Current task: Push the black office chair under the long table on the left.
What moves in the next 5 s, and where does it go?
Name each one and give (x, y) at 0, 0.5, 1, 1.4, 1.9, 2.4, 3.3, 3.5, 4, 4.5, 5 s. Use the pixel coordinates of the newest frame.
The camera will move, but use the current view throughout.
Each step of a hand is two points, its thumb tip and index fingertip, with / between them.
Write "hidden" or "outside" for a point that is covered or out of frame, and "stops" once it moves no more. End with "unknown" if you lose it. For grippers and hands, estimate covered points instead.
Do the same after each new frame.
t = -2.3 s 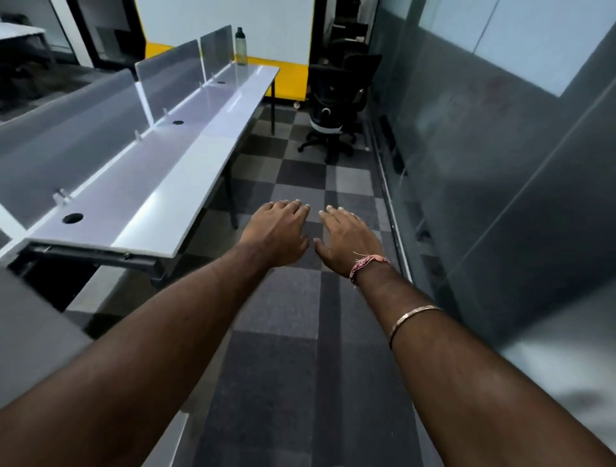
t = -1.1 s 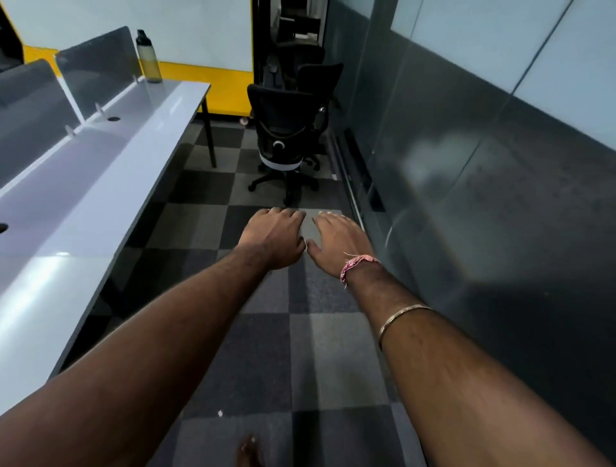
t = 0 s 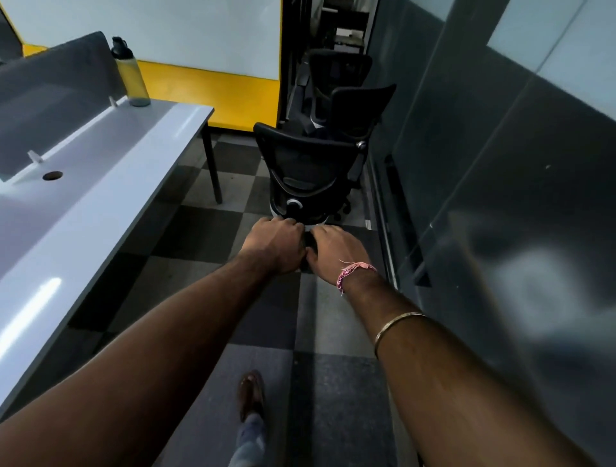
black office chair: (306, 188) (306, 188) (306, 188) (309, 184) (307, 192) (305, 190) (282, 202) (273, 212) (244, 239) (217, 280) (213, 332)
left hand: (309, 245)/(299, 232) (300, 163)/(298, 158) (308, 137)/(305, 133) (301, 141)/(298, 138) (290, 139)/(285, 141) (296, 142)/(291, 144) (294, 163)/(288, 166) (291, 177)/(286, 180) (290, 205)/(286, 212) (293, 234)/(290, 240) (311, 254)/(313, 262)
right hand: (309, 249)/(315, 239) (302, 164)/(305, 160) (308, 139)/(310, 134) (301, 143)/(302, 140) (290, 142)/(296, 146) (299, 147)/(304, 150) (297, 167)/(301, 167) (293, 180)/(299, 180) (292, 209)/(295, 205) (295, 236)/(294, 229) (312, 253)/(308, 247)

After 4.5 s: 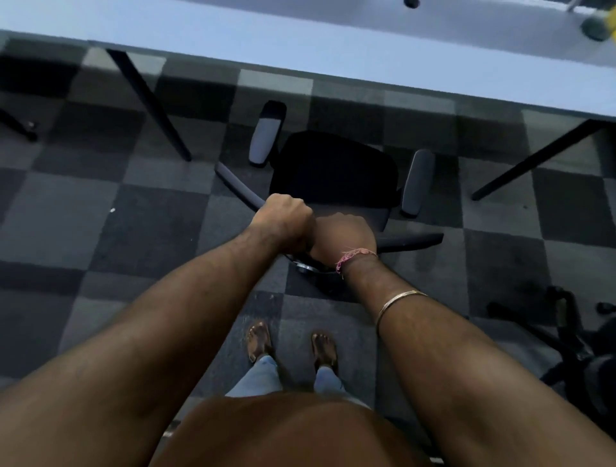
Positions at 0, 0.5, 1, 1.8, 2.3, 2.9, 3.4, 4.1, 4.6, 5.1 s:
black office chair: (330, 195) (268, 203) (214, 228) (143, 227) (75, 215) outside outside outside outside outside
left hand: (307, 232)/(298, 229) (267, 256)/(253, 259) (239, 291)/(222, 298) (156, 276)/(135, 282) (73, 245)/(53, 252) outside outside outside outside outside
right hand: (303, 236)/(321, 237) (270, 258)/(283, 254) (241, 288)/(248, 272) (162, 280)/(165, 261) (80, 248)/(85, 229) outside outside outside outside outside

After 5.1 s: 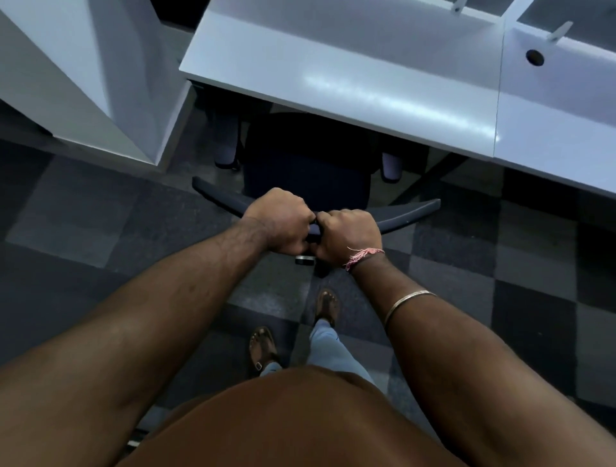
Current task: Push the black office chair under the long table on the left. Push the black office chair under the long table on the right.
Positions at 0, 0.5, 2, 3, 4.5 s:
black office chair: (308, 183) (324, 160) (365, 124) (394, 211) hidden
left hand: (317, 237)/(297, 227) (326, 206)/(307, 196) (363, 135)/(358, 125) outside outside
right hand: (310, 240)/(326, 229) (324, 208)/(340, 201) (363, 144)/(377, 133) outside outside

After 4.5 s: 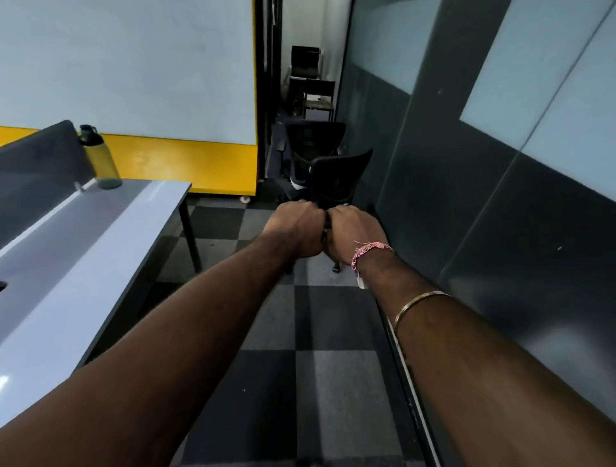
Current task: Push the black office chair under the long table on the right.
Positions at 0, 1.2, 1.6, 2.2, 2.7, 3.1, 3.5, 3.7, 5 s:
black office chair: (329, 193) (329, 193) (326, 196) (319, 203) (316, 203) (301, 211) (291, 219) (286, 226) (262, 296)
left hand: (327, 229)/(318, 222) (351, 154)/(349, 152) (347, 152)/(345, 150) (347, 160)/(344, 158) (335, 167)/(331, 166) (325, 176)/(323, 176) (322, 182)/(321, 180) (323, 186)/(322, 186) (328, 220)/(332, 223)
right hand: (331, 230)/(331, 223) (353, 152)/(353, 151) (349, 152)/(348, 150) (347, 162)/(348, 161) (337, 166)/(340, 165) (329, 176)/(332, 174) (325, 182)/(327, 180) (325, 188)/(326, 185) (329, 219)/(325, 216)

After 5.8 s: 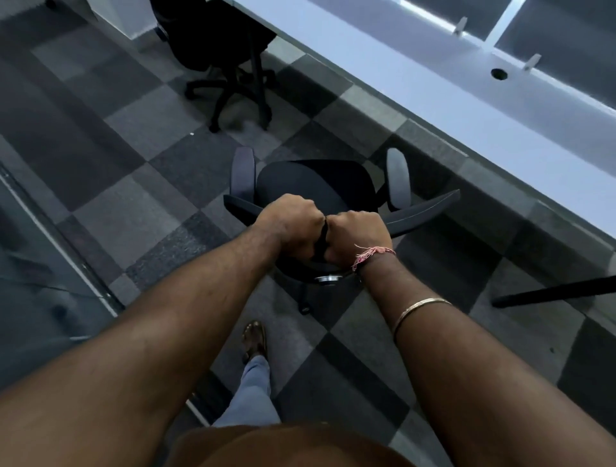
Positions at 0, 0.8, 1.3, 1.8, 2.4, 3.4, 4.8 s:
black office chair: (318, 207) (294, 87) (299, 47) (267, 27) (280, 10) outside hidden
left hand: (320, 240)/(307, 235) (285, 106)/(278, 103) (285, 56)/(281, 53) (252, 27)/(254, 28) (268, 9)/(273, 9) outside (604, 253)/outside
right hand: (324, 241)/(335, 237) (294, 110)/(311, 108) (294, 61)/(308, 61) (258, 35)/(272, 36) (274, 11)/(285, 9) outside (601, 253)/outside

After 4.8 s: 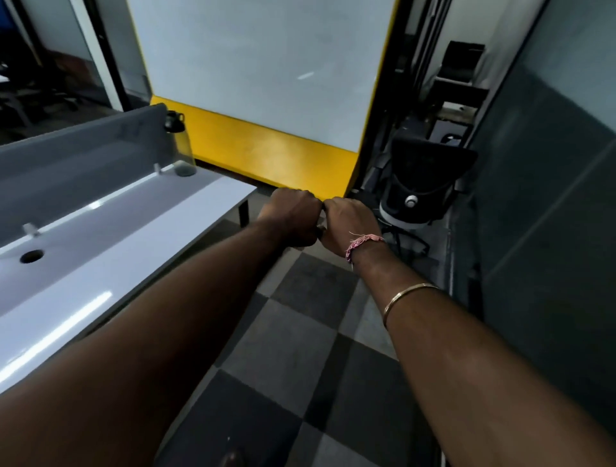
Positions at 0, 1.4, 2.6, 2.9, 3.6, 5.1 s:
black office chair: (422, 185) (422, 185) (420, 176) (422, 174) (408, 184) (342, 228)
left hand: (321, 227)/(313, 212) (428, 148)/(427, 144) (430, 149)/(428, 147) (431, 148)/(430, 146) (418, 159)/(415, 158) (373, 207)/(366, 209)
right hand: (319, 228)/(326, 215) (430, 145)/(434, 143) (432, 149)/(437, 148) (434, 148)/(440, 147) (419, 159)/(425, 160) (376, 206)/(376, 205)

